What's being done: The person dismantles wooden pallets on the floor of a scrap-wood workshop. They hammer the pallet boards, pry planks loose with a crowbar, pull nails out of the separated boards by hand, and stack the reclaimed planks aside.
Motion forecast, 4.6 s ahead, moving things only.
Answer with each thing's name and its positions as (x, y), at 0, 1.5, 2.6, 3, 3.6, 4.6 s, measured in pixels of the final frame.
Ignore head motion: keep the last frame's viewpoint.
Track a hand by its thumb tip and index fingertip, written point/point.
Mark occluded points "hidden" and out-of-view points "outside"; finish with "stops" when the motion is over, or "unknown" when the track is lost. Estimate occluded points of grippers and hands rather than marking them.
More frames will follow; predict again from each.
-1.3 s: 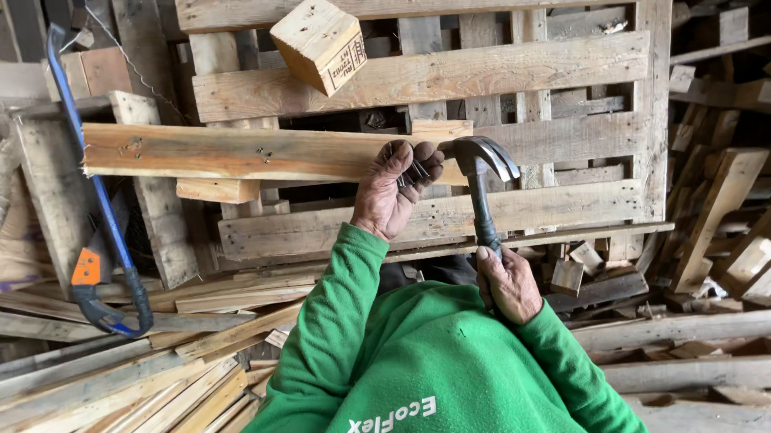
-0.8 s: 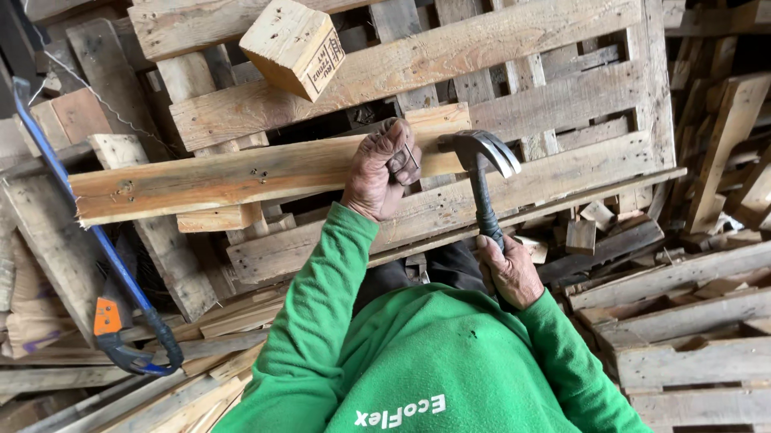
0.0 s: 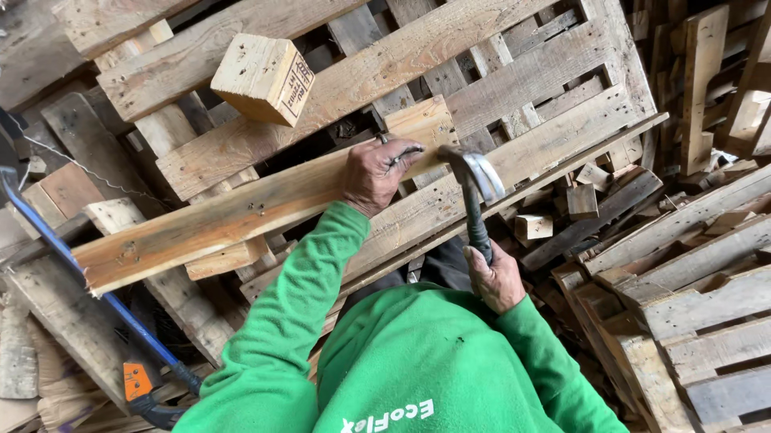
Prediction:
claw hammer: (472, 207) (509, 187) (517, 171) (687, 287) (492, 117) (479, 3)
long orange-tinted wooden plank: (265, 206) (246, 204) (228, 203) (236, 203) (242, 196) (237, 189)
wooden spacer block: (416, 113) (416, 113) (416, 113) (416, 113) (416, 113) (403, 79)
bunch of nails: (390, 154) (353, 113) (345, 110) (347, 115) (332, 114) hidden
left hand: (421, 156)/(419, 145) (360, 100)/(360, 98) (350, 100)/(345, 88) (355, 101)/(355, 100) (341, 97)/(346, 103) (250, 203)/(188, 218)
right hand: (469, 250)/(468, 258) (505, 234)/(497, 240) (517, 229)/(514, 240) (546, 243)/(535, 239) (509, 166)/(503, 171) (363, 152)/(302, 111)

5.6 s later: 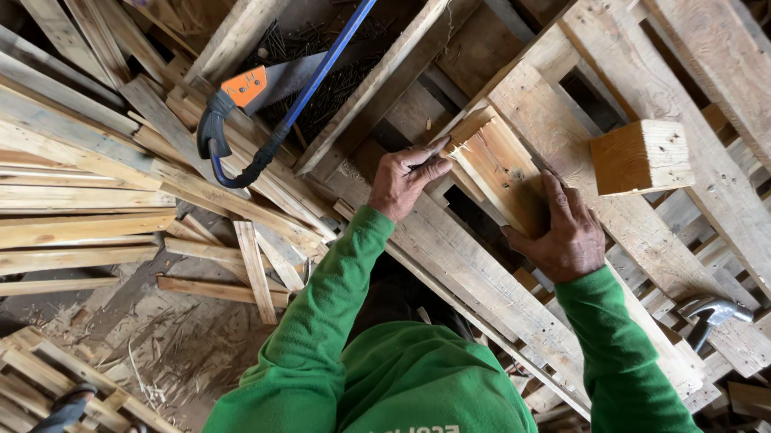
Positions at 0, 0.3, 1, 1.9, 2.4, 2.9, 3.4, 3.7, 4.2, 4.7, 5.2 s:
claw hammer: (700, 332) (700, 332) (700, 332) (700, 332) (700, 332) (700, 332) (700, 332) (700, 332) (700, 332) (700, 332) (647, 330)
long orange-tinted wooden plank: (572, 247) (575, 248) (567, 242) (570, 250) (576, 271) (584, 269) (587, 272) (588, 265) (585, 278) stops
wooden spacer block: (472, 180) (505, 139) (501, 136) hidden hidden (501, 122) (504, 119) (503, 120) (512, 136) stops
wooden spacer block: (688, 355) (684, 345) (681, 340) (694, 356) (690, 353) (691, 353) (693, 356) (693, 356) (690, 364) stops
bunch of nails: hidden hidden hidden hidden hidden hidden hidden hidden hidden (528, 336) (591, 351)
left hand: (447, 166)/(446, 137) (443, 170)/(447, 148) (443, 160)/(448, 147) (430, 168)/(435, 125) (428, 160)/(449, 146) (450, 166)/(466, 144) (447, 155)/(468, 140) (452, 157)/(471, 141) (451, 160)/(445, 123) (544, 305)/(562, 304) (605, 327)/(606, 331)
right hand: (507, 234)/(547, 170) (501, 237)/(541, 172) (498, 238)/(535, 170) (453, 189)/(508, 122) (455, 196)/(503, 134) (469, 194)/(518, 129) (468, 187)/(518, 127) (475, 200)/(517, 130) (468, 215)/(532, 135) (634, 379)/(679, 372) (620, 370)/(637, 370)

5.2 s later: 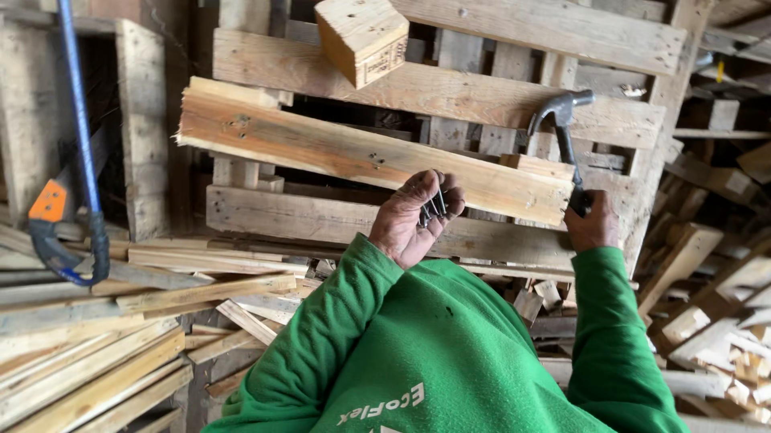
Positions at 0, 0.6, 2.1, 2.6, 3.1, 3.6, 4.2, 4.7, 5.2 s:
claw hammer: (567, 154) (594, 118) (328, 199) (349, 185) (351, 177) (355, 173) (352, 179) (348, 183) (351, 147)
bunch of nails: (432, 207) (304, 195) (117, 138) (175, 160) (208, 158) (194, 158) (185, 129) (230, 112) (246, 111)
left hand: (425, 178)/(435, 181) (288, 179)/(296, 179) (67, 118)/(101, 108) (160, 150)/(165, 123) (186, 140)/(197, 134) (167, 137)/(176, 141) (173, 90)/(191, 91) (247, 92)/(244, 82) (261, 95)/(257, 87)
right hand: (566, 207)/(583, 195) (558, 185)/(559, 191) (342, 249)/(350, 249) (358, 245)/(365, 239) (362, 239)/(370, 236) (364, 225)/(369, 222) (358, 229)/(363, 229) (355, 231)/(364, 239) (340, 208)/(347, 208)

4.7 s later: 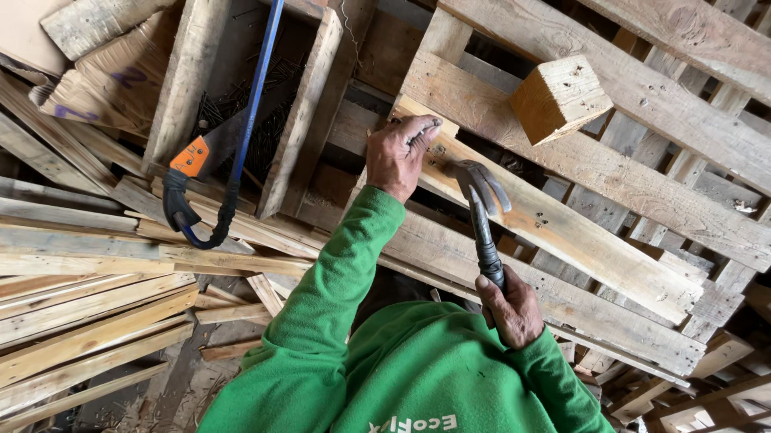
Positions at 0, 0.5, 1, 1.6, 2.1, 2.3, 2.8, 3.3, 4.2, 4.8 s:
claw hammer: (482, 231) (531, 215) (517, 203) (487, 209) (489, 211) (527, 197) (547, 160) (535, 163) (527, 172) (522, 178)
left hand: (437, 130)/(436, 120) (442, 134)/(439, 125) (441, 126)/(441, 112) (392, 68)/(397, 77) (383, 70)/(378, 78) (382, 62)/(375, 71) (377, 67)/(380, 79) (379, 69)/(380, 76) (370, 66)/(366, 84) (368, 63)/(367, 65)
right hand: (483, 280)/(480, 285) (517, 271)/(502, 264) (513, 260)/(505, 266) (493, 255)/(491, 267) (493, 259)/(495, 273) (531, 263)/(518, 268) (557, 222)/(542, 240) (534, 213)/(529, 233) (770, 273)/(697, 253) (511, 232)/(506, 228)

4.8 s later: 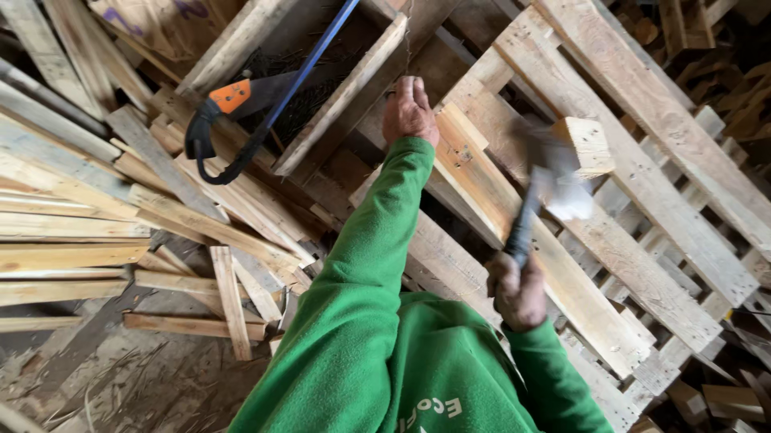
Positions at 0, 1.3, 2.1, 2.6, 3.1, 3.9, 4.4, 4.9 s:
claw hammer: (528, 210) (490, 231) (467, 205) (482, 206) (641, 296) (503, 180) (466, 200) (457, 213)
left hand: (420, 78)/(417, 81) (438, 148)/(437, 138) (444, 150)/(444, 143) (440, 198)/(400, 134) (450, 187)/(406, 142) (451, 188)/(412, 145) (449, 190)/(408, 145) (435, 202)/(391, 159)
right hand: (508, 254)/(501, 252) (481, 278)/(473, 292) (467, 260)/(466, 269) (483, 262)/(478, 268) (744, 347)/(701, 307) (509, 227)/(497, 244) (474, 232)/(470, 250) (445, 256)/(442, 267)

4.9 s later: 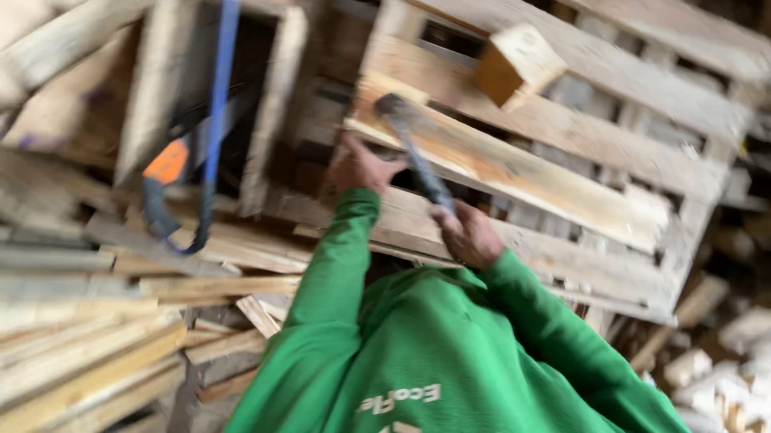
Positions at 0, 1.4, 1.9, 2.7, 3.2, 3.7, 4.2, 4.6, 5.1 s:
claw hammer: (419, 162) (591, 285) (590, 273) stops
long orange-tinted wooden plank: (506, 171) (570, 205) (573, 199) (565, 200) (565, 200) (565, 200) (565, 200) (565, 200) (557, 173)
stamped wooden cube block: (518, 66) (518, 66) (518, 66) (509, 76) (626, 159) (611, 232) (586, 254) (556, 279) (542, 251)
wooden spacer block: (400, 88) (429, 121) (443, 123) (449, 126) (454, 129) (454, 129) (454, 129) (454, 129) (466, 113)
wooden spacer block: (648, 202) (709, 232) (678, 217) (656, 212) (656, 212) (656, 212) (656, 212) (656, 212) (635, 237)
left hand: (405, 161)/(345, 139) (400, 142)/(394, 162) (459, 196)/(468, 130) (502, 106)/(464, 63) (540, 205)/(597, 112) (541, 240)/(585, 181) (527, 255)/(553, 222) (515, 289)/(526, 254) (507, 199)/(493, 147)
right hand: (432, 208)/(434, 219) (552, 289)/(572, 269) (682, 251)/(674, 249) (613, 281)/(609, 275) (661, 229)/(651, 205) (611, 259)/(623, 234) (579, 283)/(595, 270) (565, 295)/(564, 284) (553, 261)/(556, 248)

